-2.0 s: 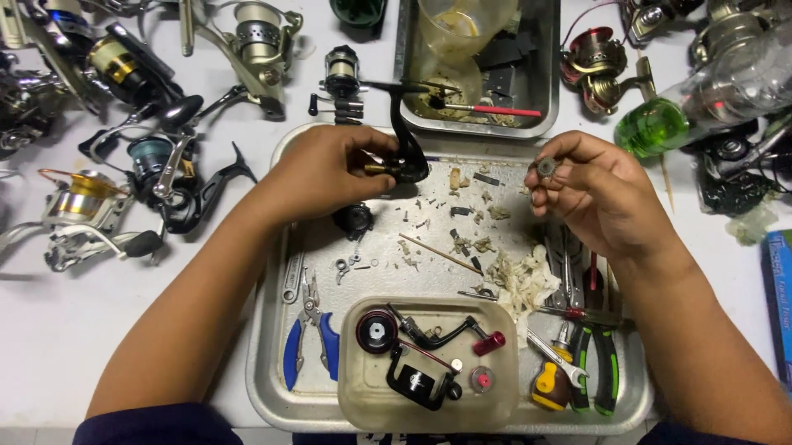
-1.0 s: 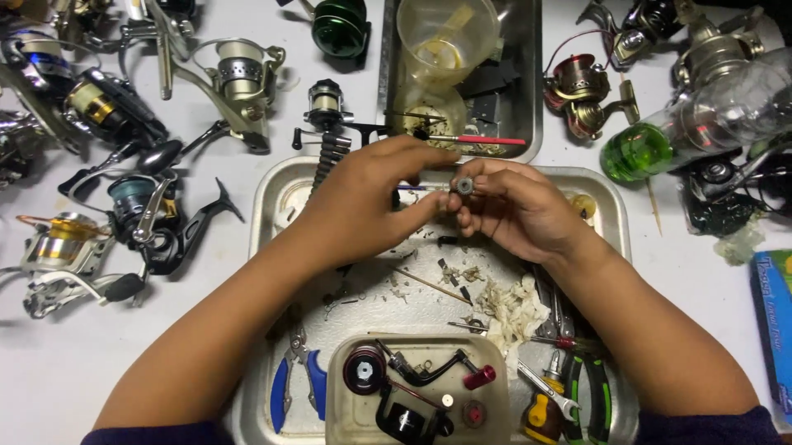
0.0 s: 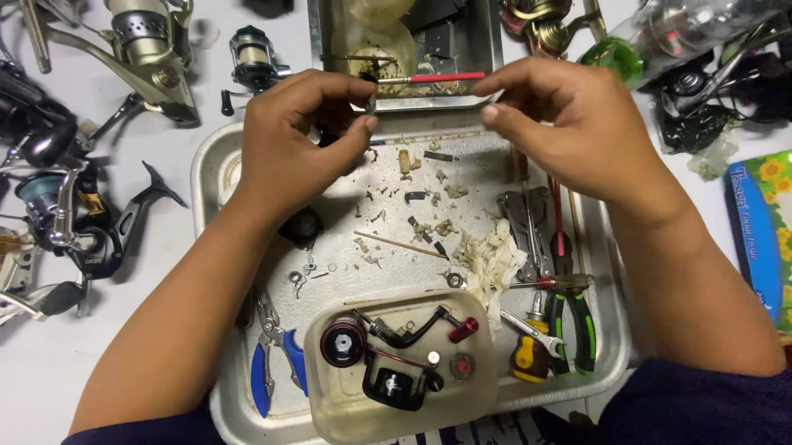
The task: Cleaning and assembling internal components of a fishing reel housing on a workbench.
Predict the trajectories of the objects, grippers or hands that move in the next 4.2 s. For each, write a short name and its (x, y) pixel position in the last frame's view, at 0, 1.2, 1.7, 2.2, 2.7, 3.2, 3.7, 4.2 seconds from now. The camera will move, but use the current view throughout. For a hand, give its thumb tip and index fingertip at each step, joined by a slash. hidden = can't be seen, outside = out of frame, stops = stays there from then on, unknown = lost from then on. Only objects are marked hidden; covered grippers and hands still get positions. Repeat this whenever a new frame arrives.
small metal gear: (371, 105) (335, 74) (330, 69) (323, 62) (310, 51) (308, 49) (331, 76) (359, 107)
red-handled paintbrush: (427, 78) (430, 65) (492, 2) outside outside (465, 67) (475, 70) (464, 68)
left hand: (373, 117)/(371, 96) (340, 93)/(329, 55) (336, 84)/(330, 57) (328, 78)/(324, 51) (314, 65)/(306, 36) (309, 64)/(298, 32) (337, 91)/(326, 58) (360, 124)/(359, 91)
right hand: (483, 115)/(478, 95) (459, 66)/(453, 58) (517, 15)/outside outside outside (473, 76)/(476, 59) (528, 81)/(525, 65) (463, 201)/(459, 189)

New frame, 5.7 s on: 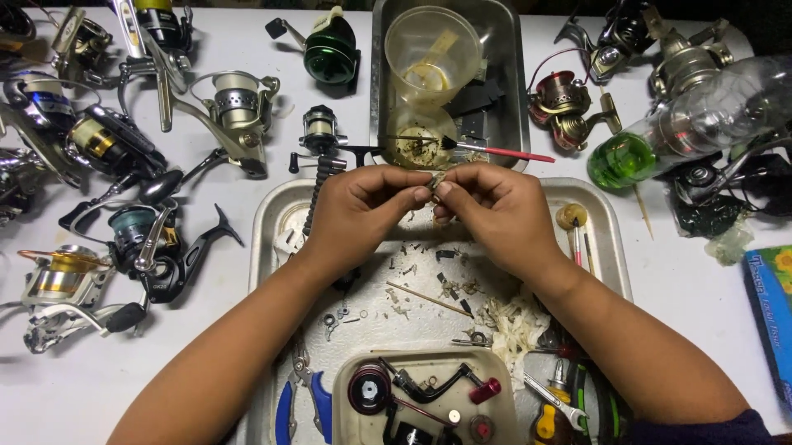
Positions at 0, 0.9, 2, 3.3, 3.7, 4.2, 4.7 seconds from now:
small metal gear: (434, 183) (429, 187) (432, 185) (430, 192) (429, 197) (430, 199) (437, 193)
left hand: (424, 190)/(428, 172) (424, 192)/(429, 175) (425, 191)/(426, 173) (422, 194)/(427, 185) (419, 197)/(427, 190) (422, 199)/(429, 187) (433, 207)/(432, 178)
right hand: (441, 189)/(432, 186) (437, 185)/(431, 179) (439, 185)/(436, 181) (438, 196)/(430, 198) (439, 200)/(428, 202) (438, 206)/(431, 204) (445, 191)/(443, 188)

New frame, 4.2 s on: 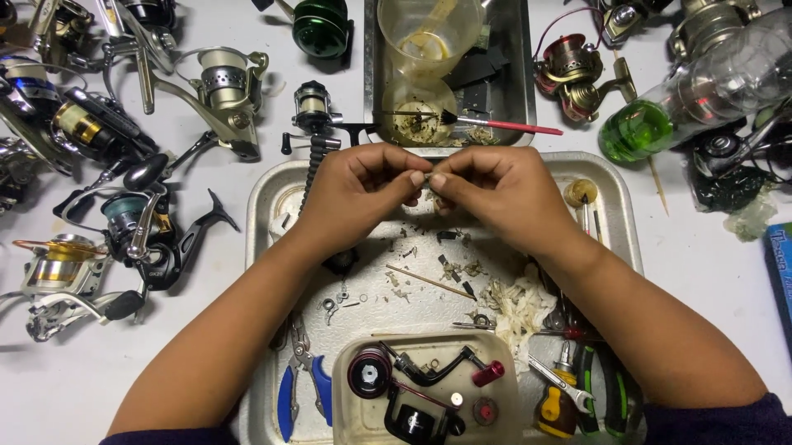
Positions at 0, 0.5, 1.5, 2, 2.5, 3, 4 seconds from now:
small metal gear: (426, 177) (434, 170) (427, 171) (422, 174) (426, 176) (424, 175) (422, 158)
left hand: (418, 177)/(425, 164) (430, 185)/(427, 155) (416, 170)/(423, 173) (415, 175)/(419, 177) (419, 176)/(426, 176) (417, 175)/(426, 176) (414, 160)/(426, 146)
right hand: (434, 184)/(427, 182) (441, 167)/(440, 165) (434, 180)/(432, 176) (429, 166)/(429, 164) (433, 176)/(431, 167) (433, 176)/(432, 171) (444, 170)/(442, 158)

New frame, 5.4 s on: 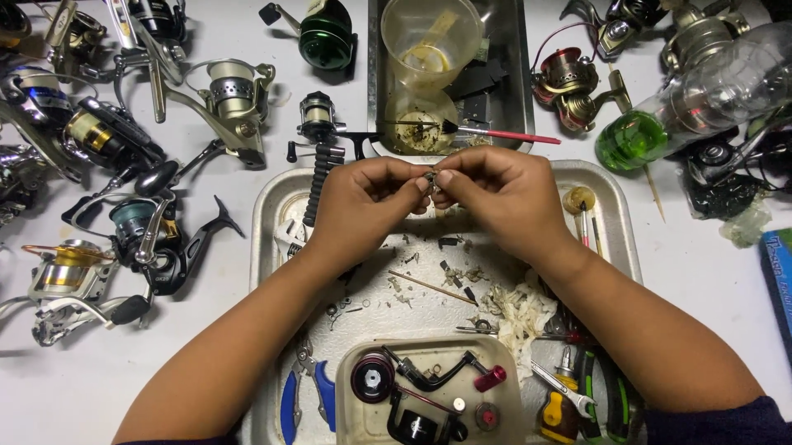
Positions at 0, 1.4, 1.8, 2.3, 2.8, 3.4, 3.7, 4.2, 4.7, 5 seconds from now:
small metal gear: (432, 180) (438, 0) (390, 17) (391, 30) (400, 41) (400, 45) (415, 58) (422, 65) (425, 59) (425, 56)
red-handled paintbrush: (499, 133) (489, 129) (503, 81) (480, 17) (471, 24) outside (516, 25) (498, 66) (503, 56) (509, 53)
left hand: (422, 184)/(429, 169) (431, 4)/outside (387, 22)/(392, 10) (387, 31)/(389, 6) (404, 52)/(401, 21) (404, 54)/(399, 24) (419, 70)/(417, 39) (425, 79)/(422, 49) (427, 69)/(429, 45) (423, 59)/(434, 57)
right hand: (445, 179)/(438, 173) (487, 112)/(486, 115) (511, 91)/(501, 96) (460, 21)/(463, 20) (456, 27)/(458, 28) outside (505, 34)/(525, 17) (482, 73)/(488, 59) (494, 61)/(506, 53) (499, 58)/(517, 50)

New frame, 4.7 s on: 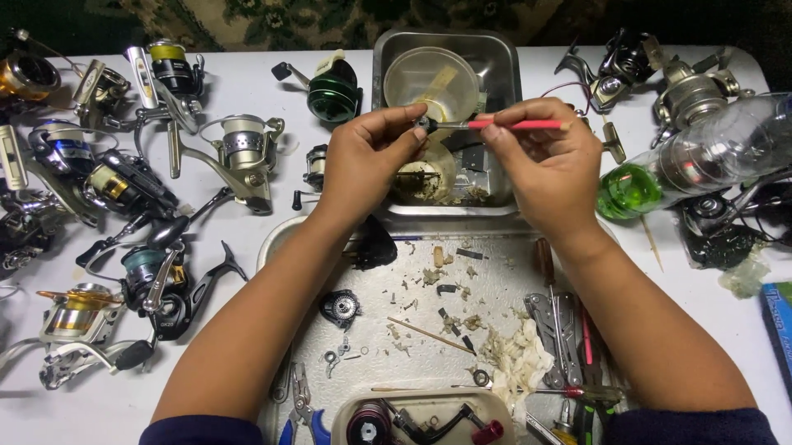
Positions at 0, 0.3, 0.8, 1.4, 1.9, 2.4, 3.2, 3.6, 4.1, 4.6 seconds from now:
red-handled paintbrush: (495, 124) (500, 123) (485, 134) (477, 148) (498, 134) (496, 140) (517, 125) (504, 135) (500, 131) (509, 124)
right hand: (486, 129)/(497, 122) (490, 128)/(506, 123) (477, 142)/(481, 133) (472, 160)/(471, 154) (491, 142)/(496, 133) (490, 147)/(497, 138) (508, 129)/(515, 121) (496, 140)/(501, 133) (492, 138)/(491, 129) (499, 126)/(508, 119)

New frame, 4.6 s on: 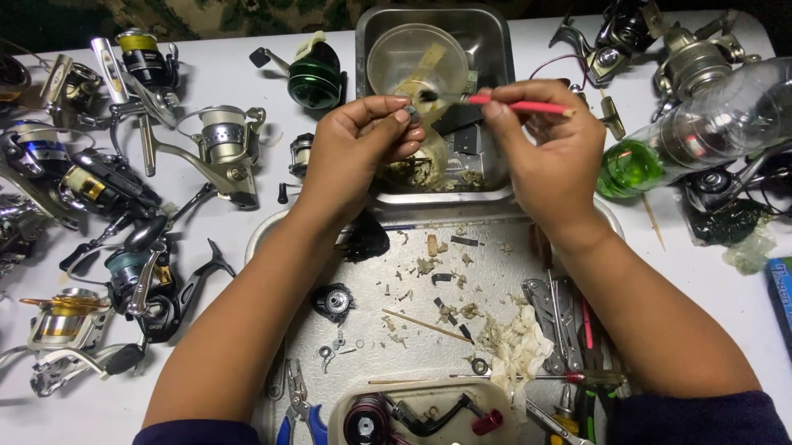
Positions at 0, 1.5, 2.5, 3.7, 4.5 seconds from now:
red-handled paintbrush: (497, 103) (487, 118) (491, 112) (492, 111) (497, 104)
right hand: (486, 106)/(496, 98) (480, 122)/(488, 114) (484, 118)/(490, 111) (487, 116)/(493, 108) (495, 104)/(502, 97)

